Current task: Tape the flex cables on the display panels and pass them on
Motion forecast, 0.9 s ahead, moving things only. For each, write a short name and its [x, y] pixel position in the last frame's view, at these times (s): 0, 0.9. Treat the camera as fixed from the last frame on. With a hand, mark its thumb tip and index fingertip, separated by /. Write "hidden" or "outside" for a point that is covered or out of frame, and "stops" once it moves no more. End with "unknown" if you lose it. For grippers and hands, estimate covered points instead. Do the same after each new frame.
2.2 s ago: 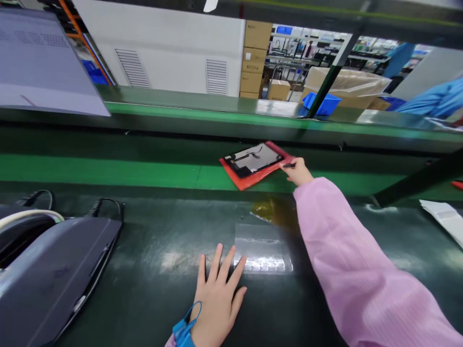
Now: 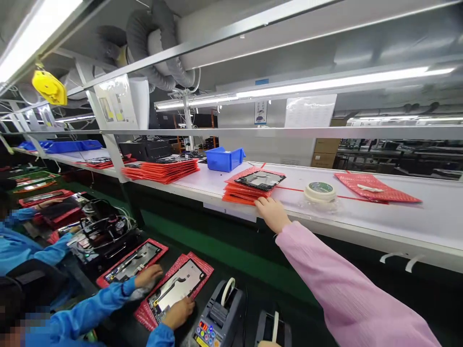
left hand: [230, 316]/[232, 303] [236, 256]/[242, 250]

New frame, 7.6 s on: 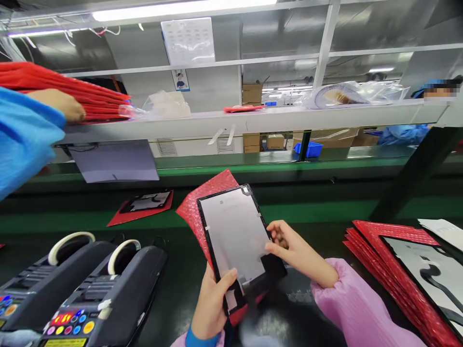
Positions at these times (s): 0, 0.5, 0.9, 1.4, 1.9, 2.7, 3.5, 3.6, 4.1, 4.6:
black tweezers: [272, 259] [272, 259] [272, 259] [272, 259] [272, 259] [272, 259] [331, 257] [330, 256] [331, 254] [314, 282]
display panel with flex cable: [239, 246] [235, 280] [241, 279] [239, 281] [242, 268] [257, 284] stops
red bubble-wrap sleeve: [217, 231] [223, 284] [229, 282] [237, 273] [244, 256] [260, 270] [262, 273] stops
small yellow tape piece: hidden hidden hidden hidden hidden hidden hidden hidden [308, 257] [298, 283]
left hand: [236, 267]/[228, 249] [228, 291]/[223, 272] [224, 285]/[224, 274] [221, 274]/[219, 275] [224, 259]/[220, 260] [238, 273]/[228, 267] [256, 326]/[265, 303] [257, 326]/[265, 302] [257, 323]/[264, 298] [245, 332]/[253, 300]
right hand: [264, 243]/[268, 232] [248, 306]/[248, 293] [259, 276]/[263, 260] [270, 271]/[258, 266] [321, 269]/[305, 264] [317, 273]/[303, 278] [314, 255]/[323, 262] [313, 255]/[323, 262] [317, 254]/[329, 266] [311, 287]/[319, 299]

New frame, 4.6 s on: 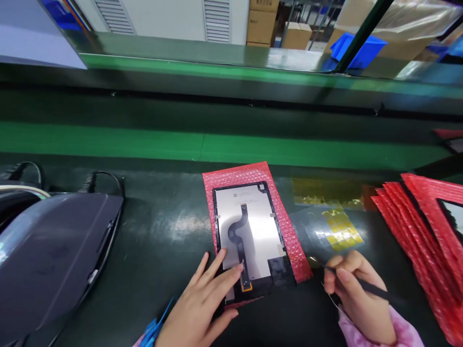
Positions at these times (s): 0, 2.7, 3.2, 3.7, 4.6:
black tweezers: [358, 282] hidden hidden [274, 340] [309, 320]
small white tape piece: hidden outside outside [224, 319] [247, 326]
small yellow tape piece: [313, 260] [247, 292] stops
left hand: [229, 299]/[243, 270] outside outside [210, 332]/[217, 341] [233, 338]/[240, 334]

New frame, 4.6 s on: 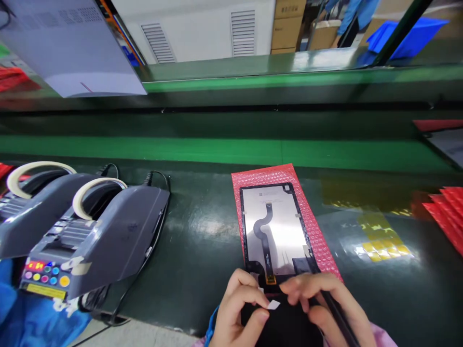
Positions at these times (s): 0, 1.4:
black tweezers: [336, 313] [276, 225]
small white tape piece: [273, 305] [257, 232]
left hand: [261, 311]/[267, 310] [259, 263]/[267, 254]
right hand: [304, 321]/[302, 309] [252, 224]/[269, 221]

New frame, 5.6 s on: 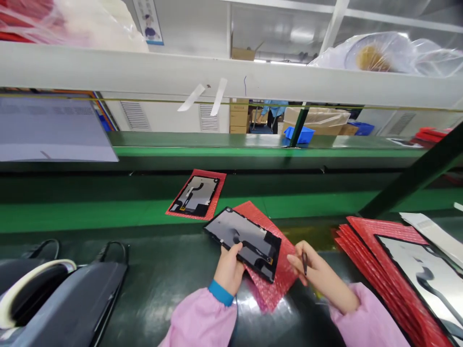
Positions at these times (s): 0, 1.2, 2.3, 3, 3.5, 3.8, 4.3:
black tweezers: [305, 263] [291, 289] [338, 296] [343, 324] [348, 321] [340, 326] [301, 346]
display panel with flex cable: hidden [242, 275] [251, 287] [252, 280] stops
red bubble-wrap sleeve: [266, 258] [238, 281] [249, 286] [251, 281] stops
small yellow tape piece: hidden hidden hidden hidden [313, 303] [303, 315] [257, 335]
right hand: [285, 254]/[298, 257] [275, 275]/[288, 279] [321, 288]/[310, 277] [312, 308]/[323, 319] [318, 304]/[331, 322] [314, 311]/[329, 330] [271, 335]/outside

